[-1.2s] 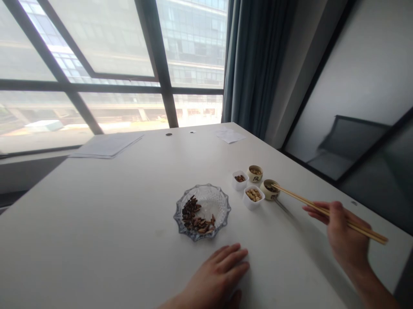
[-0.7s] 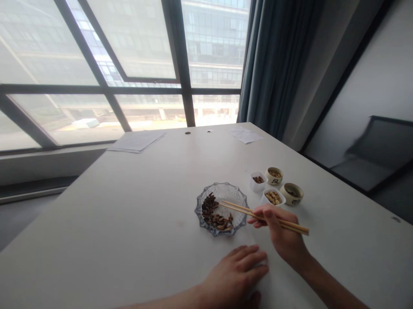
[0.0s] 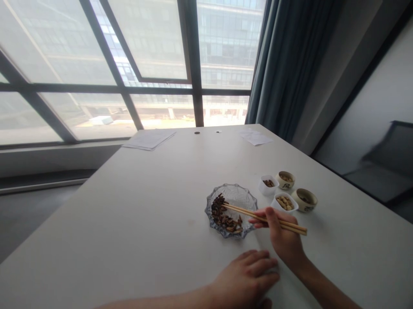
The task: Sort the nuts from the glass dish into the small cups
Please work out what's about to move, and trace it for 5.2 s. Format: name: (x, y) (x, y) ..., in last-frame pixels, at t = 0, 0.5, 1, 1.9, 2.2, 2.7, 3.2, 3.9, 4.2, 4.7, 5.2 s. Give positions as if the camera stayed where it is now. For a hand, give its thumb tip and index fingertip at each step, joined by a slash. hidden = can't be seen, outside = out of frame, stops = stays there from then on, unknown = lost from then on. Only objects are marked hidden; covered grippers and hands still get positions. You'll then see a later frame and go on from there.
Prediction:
pair of wooden chopsticks: (265, 218) (380, 232) (387, 236) (258, 210) (273, 211) (282, 214) (261, 212) (288, 210) (383, 231) (362, 231) (258, 212)
small dark nut: hidden hidden hidden hidden hidden hidden hidden (235, 192) (301, 186) hidden hidden
right hand: (266, 208)/(254, 214) (389, 218)/(358, 219) (392, 221)/(362, 221) (255, 203)/(248, 211) (272, 201)/(262, 206) (281, 208)/(268, 210) (258, 204)/(250, 211) (291, 199)/(278, 205) (396, 217)/(368, 221) (358, 216)/(338, 216) (255, 204)/(248, 212)

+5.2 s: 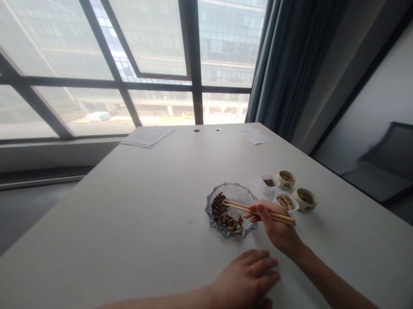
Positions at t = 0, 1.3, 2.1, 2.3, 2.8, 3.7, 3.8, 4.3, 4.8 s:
pair of wooden chopsticks: (259, 212) (263, 214) (388, 236) (367, 234) (263, 213) (267, 209) (274, 211) (263, 213) (260, 211)
left hand: outside/(282, 280) (276, 306)/(280, 279) (267, 301)/(282, 278) (270, 307)/(282, 280) outside/(282, 281) stops
right hand: (256, 204)/(249, 212) (264, 202)/(252, 211) (392, 220)/(365, 220) (366, 220)/(341, 218) (259, 208)/(250, 213) (273, 194)/(262, 207) (278, 195)/(267, 207) (260, 205)/(252, 210) (255, 203)/(249, 208)

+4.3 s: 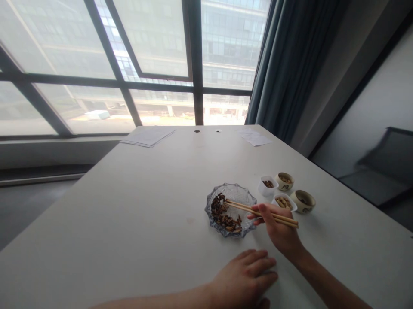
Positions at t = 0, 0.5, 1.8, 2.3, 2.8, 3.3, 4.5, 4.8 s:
pair of wooden chopsticks: (262, 213) (259, 211) (325, 243) (317, 247) (298, 252) (291, 250) stops
left hand: (272, 308)/(279, 280) (271, 307)/(279, 279) (261, 299)/(278, 277) (272, 303)/(292, 281) (286, 242)/(279, 237) (280, 237)/(278, 247) (277, 237)/(281, 257) (279, 238)/(279, 246)
right hand: (258, 205)/(250, 210) (254, 203)/(248, 208) (330, 231)/(313, 228) (330, 241)/(305, 237) (302, 248)/(288, 248) (291, 245)/(280, 253) (288, 243)/(282, 258) (288, 242)/(286, 263)

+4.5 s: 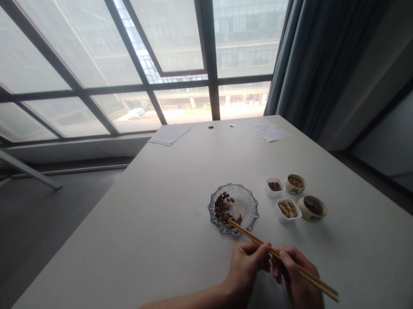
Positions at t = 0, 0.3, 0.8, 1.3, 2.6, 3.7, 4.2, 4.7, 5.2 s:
pair of wooden chopsticks: (282, 258) (283, 259) (285, 264) (290, 268) (265, 215) (284, 220) (260, 211) (255, 208) (278, 216)
left hand: (268, 243)/(273, 260) (270, 245)/(273, 250) (273, 246)/(275, 261) (274, 249)/(280, 269) (243, 259)/(257, 289) (244, 256)/(249, 276) stops
right hand: (280, 251)/(274, 262) (281, 249)/(278, 266) (282, 250)/(282, 276) (285, 253)/(278, 259) (258, 205)/(255, 217) (275, 211)/(270, 217) (252, 204)/(247, 212) (246, 201)/(247, 216) (269, 205)/(262, 214)

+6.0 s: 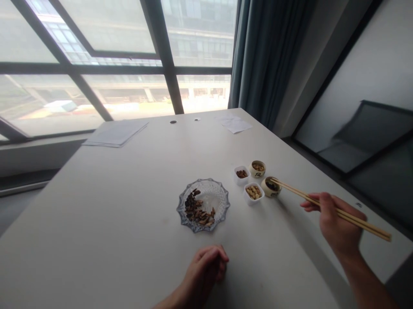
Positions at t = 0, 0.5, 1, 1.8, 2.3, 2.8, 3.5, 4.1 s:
pair of wooden chopsticks: (329, 208) (229, 204) (222, 202) (224, 203) (223, 206) (223, 207) (327, 212) (236, 207)
right hand: (322, 191)/(310, 196) (221, 199)/(219, 209) (212, 197)/(212, 206) (215, 197)/(215, 208) (213, 202)/(213, 212) (214, 200)/(213, 212) (318, 195)/(309, 199) (227, 200)/(225, 212)

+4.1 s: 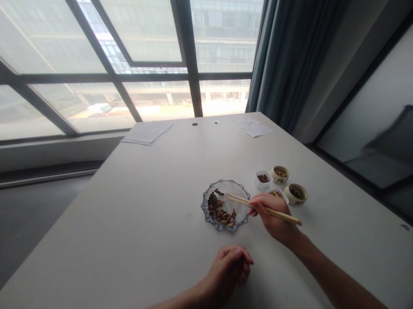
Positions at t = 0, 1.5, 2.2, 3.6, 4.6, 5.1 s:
pair of wooden chopsticks: (263, 209) (288, 202) (245, 203) (238, 201) (297, 192) (252, 201)
right hand: (254, 201)/(251, 212) (283, 191)/(275, 195) (238, 196)/(238, 209) (228, 198)/(232, 209) (287, 182)/(283, 189) (243, 196)/(243, 209)

